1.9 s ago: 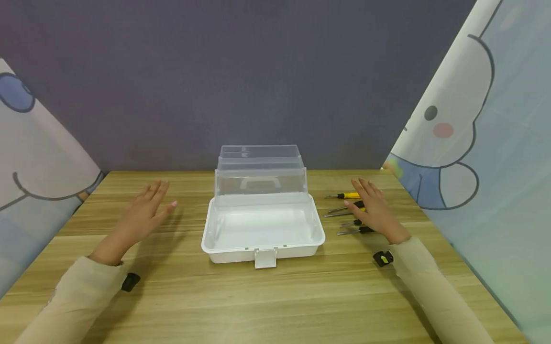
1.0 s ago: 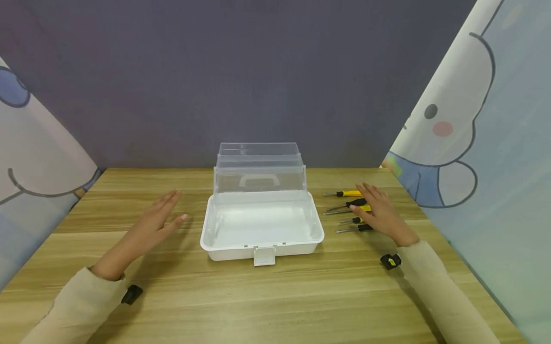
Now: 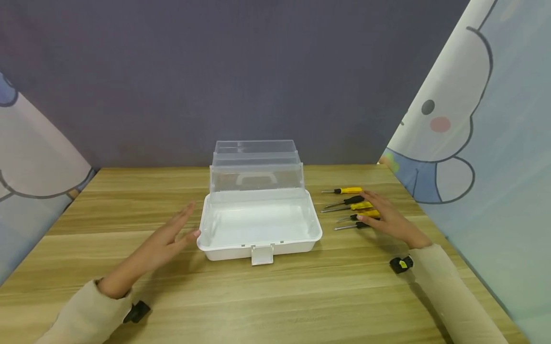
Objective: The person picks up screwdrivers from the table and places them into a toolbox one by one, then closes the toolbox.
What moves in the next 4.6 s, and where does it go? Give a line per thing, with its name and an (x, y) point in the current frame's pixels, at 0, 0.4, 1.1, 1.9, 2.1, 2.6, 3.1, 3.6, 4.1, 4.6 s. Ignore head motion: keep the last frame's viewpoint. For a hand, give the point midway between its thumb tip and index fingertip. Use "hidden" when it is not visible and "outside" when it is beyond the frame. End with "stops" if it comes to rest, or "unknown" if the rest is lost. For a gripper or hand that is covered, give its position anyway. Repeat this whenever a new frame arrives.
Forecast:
left hand: (192, 219) (194, 223) (201, 232) unknown
right hand: (363, 207) (366, 206) (373, 207) (381, 213) (382, 216) (384, 218) (383, 221) (380, 222) stops

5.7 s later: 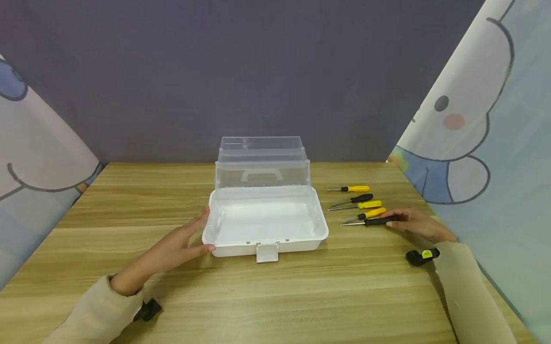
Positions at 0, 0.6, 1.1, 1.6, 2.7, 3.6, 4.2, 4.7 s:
black-handled screwdriver: (370, 222) (371, 222) (372, 220) (372, 216) (363, 206) (350, 198) (343, 197) (336, 197)
right hand: (388, 224) (390, 222) (392, 220) (392, 215) (383, 206) (371, 199) (363, 200) (356, 199)

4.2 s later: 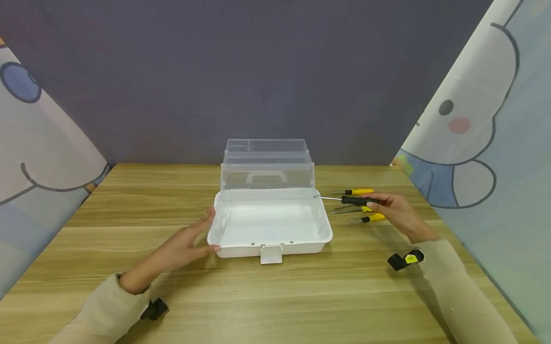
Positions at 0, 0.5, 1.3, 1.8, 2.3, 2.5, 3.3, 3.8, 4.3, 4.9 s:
black-handled screwdriver: (347, 200) (341, 199) (325, 197) (318, 196) (312, 194) (309, 193) (299, 189) (292, 188) (288, 189) (280, 186)
right hand: (367, 202) (360, 202) (343, 198) (336, 197) (329, 195) (327, 195) (315, 189) (308, 188) (303, 187) (294, 185)

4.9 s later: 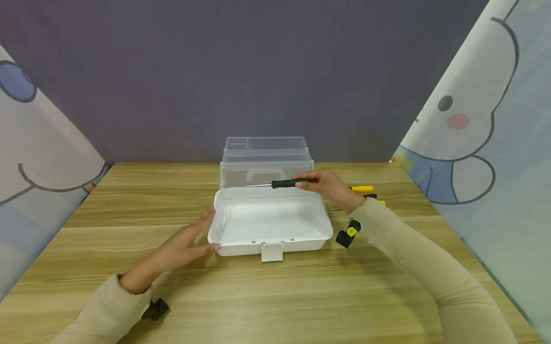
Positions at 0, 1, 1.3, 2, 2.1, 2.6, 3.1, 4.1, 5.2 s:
black-handled screwdriver: (280, 183) (273, 186) (273, 188) (276, 192) (276, 193) (275, 194) stops
right hand: (294, 182) (285, 184) (285, 186) (287, 191) (288, 192) (288, 194) (288, 195) (290, 192) (309, 187)

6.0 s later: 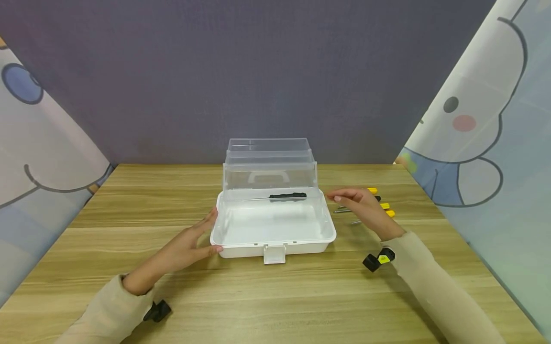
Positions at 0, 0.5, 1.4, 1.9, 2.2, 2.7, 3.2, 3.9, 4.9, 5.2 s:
yellow screwdriver with black collar: (389, 214) (389, 214) (389, 214) (389, 214) (389, 214) (389, 214) (389, 214) (373, 217) stops
right hand: (333, 198) (344, 205) (368, 208) (379, 210) (383, 213) (387, 210) (388, 211) (386, 217) stops

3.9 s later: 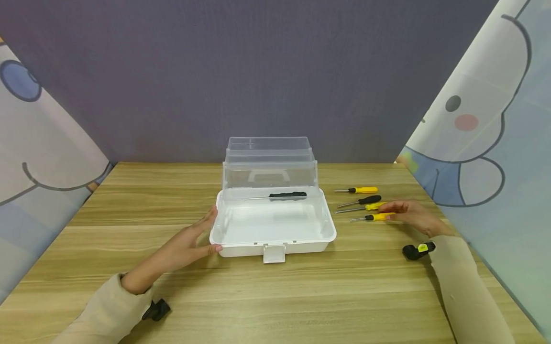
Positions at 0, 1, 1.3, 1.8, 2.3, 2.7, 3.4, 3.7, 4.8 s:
yellow screwdriver with black collar: (374, 217) (373, 217) (372, 216) (371, 216) (372, 217) (372, 216) (371, 213) (372, 212) (364, 206)
right hand: (387, 216) (386, 217) (386, 218) (385, 217) (385, 219) (384, 217) (384, 215) (386, 214) (380, 207)

